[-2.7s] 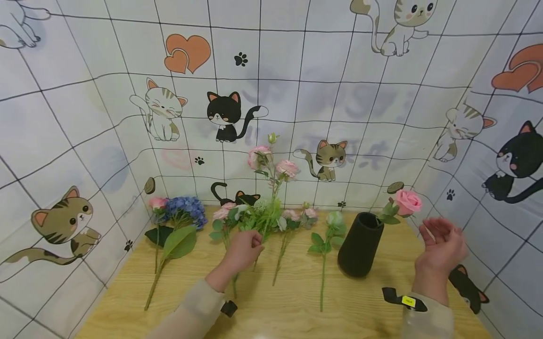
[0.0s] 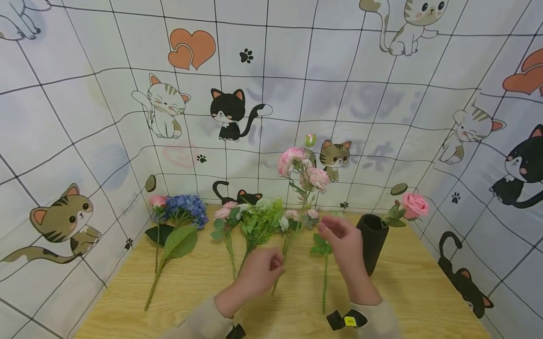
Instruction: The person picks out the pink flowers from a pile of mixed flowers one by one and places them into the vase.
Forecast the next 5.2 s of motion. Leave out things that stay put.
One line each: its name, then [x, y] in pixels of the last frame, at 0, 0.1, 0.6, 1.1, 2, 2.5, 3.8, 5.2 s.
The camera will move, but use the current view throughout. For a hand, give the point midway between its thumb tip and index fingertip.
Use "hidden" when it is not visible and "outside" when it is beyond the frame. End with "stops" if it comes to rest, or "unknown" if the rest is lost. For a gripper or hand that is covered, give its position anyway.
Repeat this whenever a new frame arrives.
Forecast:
pink peony stem with two blooms and a bud: [305, 189] [308, 191] [315, 194] [315, 196] [315, 197] [320, 198] [383, 188] [433, 197]
left hand: [289, 268] [290, 269] [294, 274] [294, 276] [296, 278] [295, 268] [329, 254] [366, 248]
right hand: [323, 222] [318, 224] [309, 231] [307, 231] [306, 233] [313, 229] [367, 215] [409, 212]

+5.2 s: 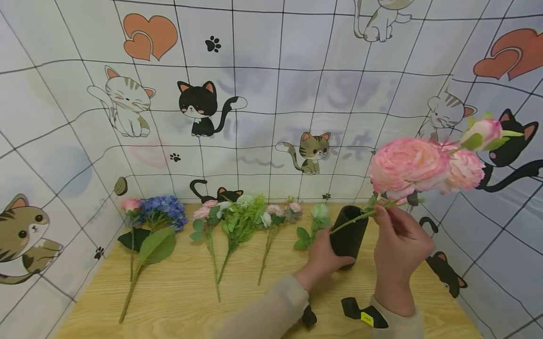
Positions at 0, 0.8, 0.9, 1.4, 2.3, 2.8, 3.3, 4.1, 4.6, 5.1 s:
pink peony stem with two blooms and a bud: [407, 188] [440, 197] [452, 197] [467, 200] [417, 187] [400, 185] [389, 188] [396, 201] [399, 209] [401, 208]
right hand: [384, 205] [407, 202] [409, 204] [422, 204] [398, 201] [386, 203] [378, 207] unknown

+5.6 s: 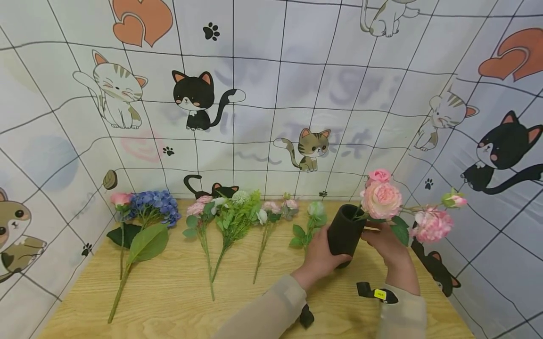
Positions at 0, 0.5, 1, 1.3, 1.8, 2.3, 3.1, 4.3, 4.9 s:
left hand: [345, 239] [345, 240] [346, 240] [346, 241] [345, 240] [344, 240] [345, 239] [334, 237] [314, 240]
right hand: [366, 225] [356, 226] [351, 220] [351, 216] [349, 213] stops

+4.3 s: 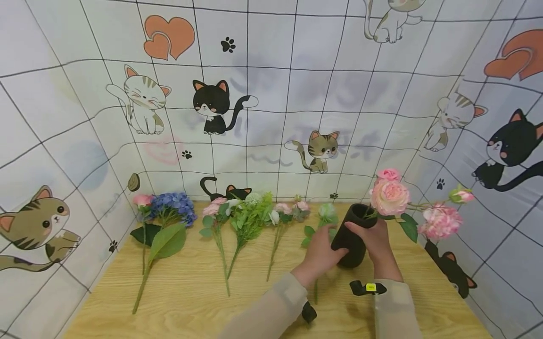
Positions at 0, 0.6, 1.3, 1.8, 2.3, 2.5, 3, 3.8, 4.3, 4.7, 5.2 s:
left hand: [344, 236] [325, 238] [302, 243] [278, 244] [265, 247] [260, 247] [245, 252] [232, 276] [226, 277] [219, 271] [210, 264]

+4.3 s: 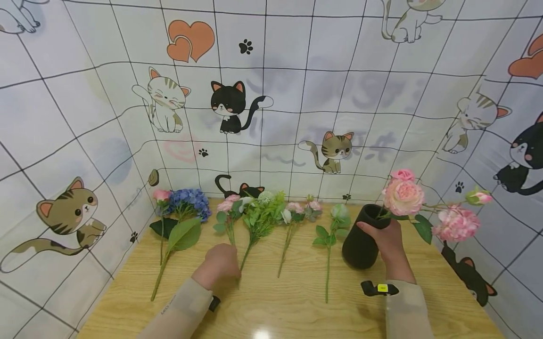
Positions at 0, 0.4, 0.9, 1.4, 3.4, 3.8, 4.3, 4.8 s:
pink peony stem with two blooms and dark leaves: [230, 223] [228, 222] [227, 217] [227, 214] [247, 187] [247, 181] [245, 173] [244, 170]
left hand: [238, 272] [232, 265] [223, 258] [216, 252] [234, 238] [237, 236] [239, 232] [240, 230]

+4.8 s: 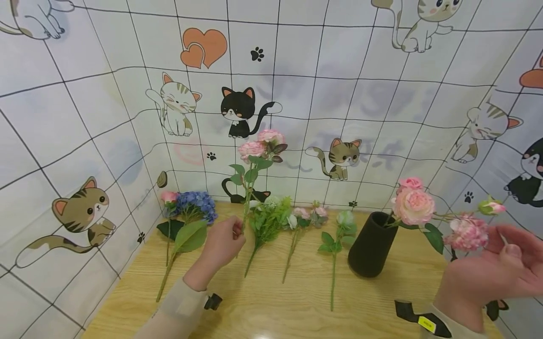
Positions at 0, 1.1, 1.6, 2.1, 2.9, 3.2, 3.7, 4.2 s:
pink peony stem with two blooms and dark leaves: [252, 173] [257, 175] [271, 182] [288, 194] [306, 208] [307, 209] stops
left hand: [246, 233] [254, 238] [266, 246] [278, 257] [287, 271] stops
right hand: [521, 237] [364, 211] [335, 217] [312, 226] [299, 236] stops

